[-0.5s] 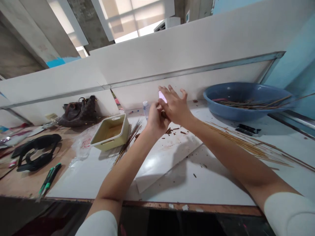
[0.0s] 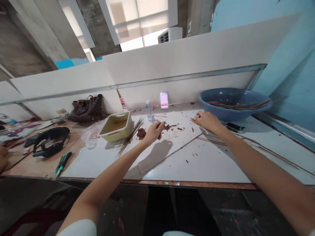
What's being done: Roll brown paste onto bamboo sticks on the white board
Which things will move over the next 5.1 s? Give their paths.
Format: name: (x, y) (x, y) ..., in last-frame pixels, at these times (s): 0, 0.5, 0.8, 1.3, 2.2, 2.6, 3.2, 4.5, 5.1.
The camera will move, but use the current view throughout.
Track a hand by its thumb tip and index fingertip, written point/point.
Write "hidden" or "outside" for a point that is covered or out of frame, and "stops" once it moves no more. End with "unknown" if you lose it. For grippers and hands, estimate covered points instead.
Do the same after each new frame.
small piece of brown paste: (160, 121) (158, 132) (161, 133) (164, 135) (161, 132) (162, 133) (164, 135) (171, 139) (173, 141)
thin bamboo stick: hidden hidden hidden hidden (178, 133) (178, 134) (178, 134) (178, 139) (179, 142)
left hand: (166, 123)/(165, 127) (165, 133)/(160, 133) (168, 134)/(166, 132) (168, 137)/(166, 134) (167, 133)/(164, 134) (168, 134)/(167, 133) (169, 135)/(169, 134) (173, 142)/(173, 142) (173, 144)/(174, 144)
right hand: (195, 117)/(197, 116) (204, 124)/(205, 126) (201, 123)/(201, 125) (204, 125)/(205, 127) (183, 134)/(182, 137) (184, 134)/(182, 137) (185, 134)/(183, 137) (178, 142)/(173, 137) (177, 144)/(173, 143)

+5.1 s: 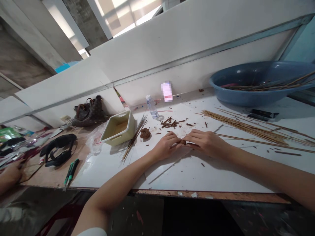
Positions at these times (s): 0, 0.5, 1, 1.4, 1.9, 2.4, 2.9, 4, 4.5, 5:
left hand: (183, 145)/(184, 144) (182, 143)/(183, 143) (184, 144)/(181, 144) (183, 143)/(182, 145) (183, 141)/(181, 141) (183, 142)/(182, 140) (182, 141)/(183, 140) (182, 142)/(183, 146) (181, 142)/(180, 147) (181, 142)/(179, 148)

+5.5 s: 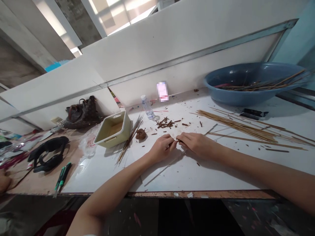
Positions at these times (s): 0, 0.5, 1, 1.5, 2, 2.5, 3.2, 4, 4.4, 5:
small piece of brown paste: (179, 141) (187, 136) (185, 133) (179, 139) stops
thin bamboo stick: hidden (179, 134) (178, 134) (215, 136) stops
left hand: (177, 142)/(173, 149) (170, 133)/(166, 146) (169, 138)/(173, 129) (176, 142)/(179, 137) (178, 142)/(180, 140) (178, 142)/(178, 141) (178, 143)/(178, 144) (178, 144)/(179, 141) stops
right hand: (181, 144)/(178, 143) (184, 138)/(182, 135) (185, 136)/(180, 132) (180, 142)/(178, 142) (181, 143)/(180, 142) (185, 143)/(180, 144) (184, 145)/(178, 144) (183, 146)/(176, 142) (182, 144)/(175, 137) (183, 145)/(176, 142)

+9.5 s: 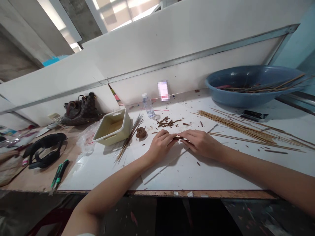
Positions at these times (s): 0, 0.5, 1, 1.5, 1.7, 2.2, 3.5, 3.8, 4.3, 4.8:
thin bamboo stick: (215, 134) (215, 134) (215, 135) (215, 134) (215, 134) (215, 134) (215, 134) (215, 134) (215, 134) (208, 135)
left hand: (177, 140)/(179, 136) (178, 141)/(179, 139) (178, 142)/(180, 140) (178, 141)/(180, 138) (178, 141)/(180, 138) (177, 140)/(180, 139) (176, 138)/(178, 138) (175, 137)/(177, 137) (173, 137)/(175, 137) (165, 134)/(169, 131)
right hand: (183, 141)/(176, 137) (183, 142)/(177, 140) (182, 143)/(178, 142) (182, 142)/(177, 139) (182, 141)/(177, 140) (182, 142)/(176, 140) (183, 139)/(178, 138) (183, 139)/(178, 137) (183, 138)/(178, 137) (176, 143)/(173, 132)

